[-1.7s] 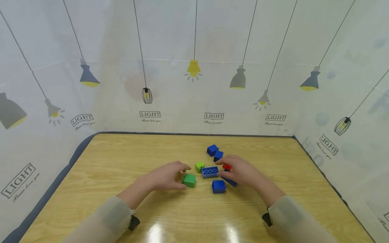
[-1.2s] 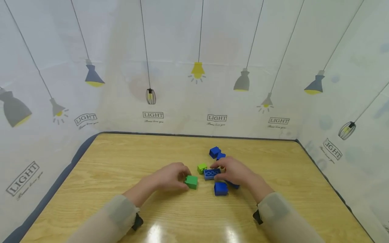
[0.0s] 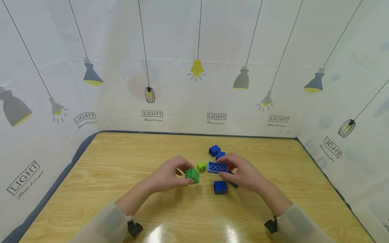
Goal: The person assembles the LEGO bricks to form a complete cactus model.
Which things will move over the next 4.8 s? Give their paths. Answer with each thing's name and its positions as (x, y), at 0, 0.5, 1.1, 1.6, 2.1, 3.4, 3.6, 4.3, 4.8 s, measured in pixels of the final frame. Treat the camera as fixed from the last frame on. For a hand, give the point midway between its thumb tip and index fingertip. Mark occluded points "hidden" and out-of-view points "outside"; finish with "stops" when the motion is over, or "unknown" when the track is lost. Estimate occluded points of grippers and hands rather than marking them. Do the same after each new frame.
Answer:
green square brick: (193, 175) (193, 175) (195, 178) (196, 174) (197, 173) (201, 181) (201, 180) (200, 178) (198, 180)
light blue long brick: (218, 167) (219, 168) (220, 166) (220, 162) (215, 163) (205, 171) (205, 170) (207, 168) (205, 170)
left hand: (195, 174) (197, 173) (200, 177) (201, 173) (200, 171) (201, 171) (200, 171) (199, 165) (198, 164)
right hand: (217, 166) (218, 167) (217, 165) (221, 157) (214, 161) (206, 171) (206, 170) (208, 169) (206, 172)

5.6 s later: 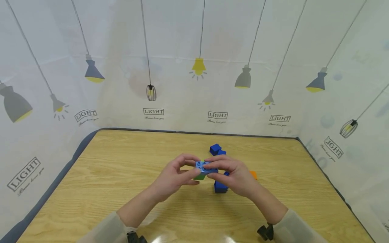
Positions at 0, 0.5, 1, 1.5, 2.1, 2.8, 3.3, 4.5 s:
green square brick: (200, 177) (197, 178) (198, 180) (198, 190) stops
light blue long brick: (206, 167) (204, 169) (204, 171) (203, 181) stops
left hand: (200, 163) (199, 164) (199, 168) (199, 178) stops
right hand: (206, 170) (209, 169) (208, 170) (208, 179) (207, 179) (208, 178) (217, 162) (202, 163)

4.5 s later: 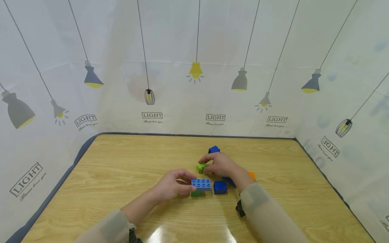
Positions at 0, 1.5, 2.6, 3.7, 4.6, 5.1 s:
lime green square brick: (201, 168) (216, 171) (197, 179) stops
right hand: (201, 165) (214, 164) (199, 176) stops

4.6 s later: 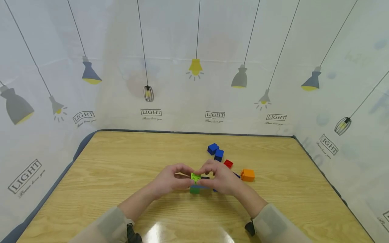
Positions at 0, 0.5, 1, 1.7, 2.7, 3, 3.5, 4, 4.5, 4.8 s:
dark blue long brick: (230, 178) (230, 178) (230, 178) (230, 178) (230, 178) (230, 176) (231, 171) (233, 162) (232, 160) (226, 159)
right hand: (196, 176) (197, 175) (196, 176) (233, 167) (232, 170) (229, 173) (229, 168) (232, 157) (229, 156) (223, 156)

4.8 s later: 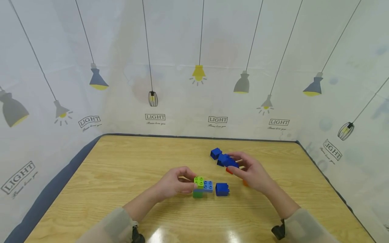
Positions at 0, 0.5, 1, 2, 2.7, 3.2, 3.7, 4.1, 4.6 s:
dark blue long brick: (229, 162) (217, 166) (200, 173) (195, 178) stops
right hand: (226, 160) (217, 166) (204, 172) (200, 175) stops

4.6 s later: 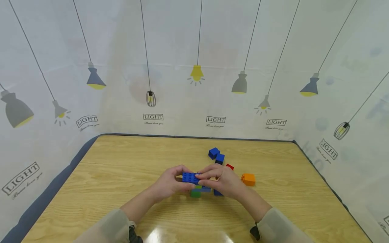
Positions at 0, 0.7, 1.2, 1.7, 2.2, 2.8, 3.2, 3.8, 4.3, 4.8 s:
small red brick: (230, 167) (230, 167) (230, 167) (230, 167) (230, 167) (228, 167) (230, 163) (227, 165) (223, 172) (216, 177)
right hand: (199, 177) (201, 176) (227, 169) (239, 163) (229, 163) (226, 167) (228, 164) (225, 166) (220, 169) (213, 175)

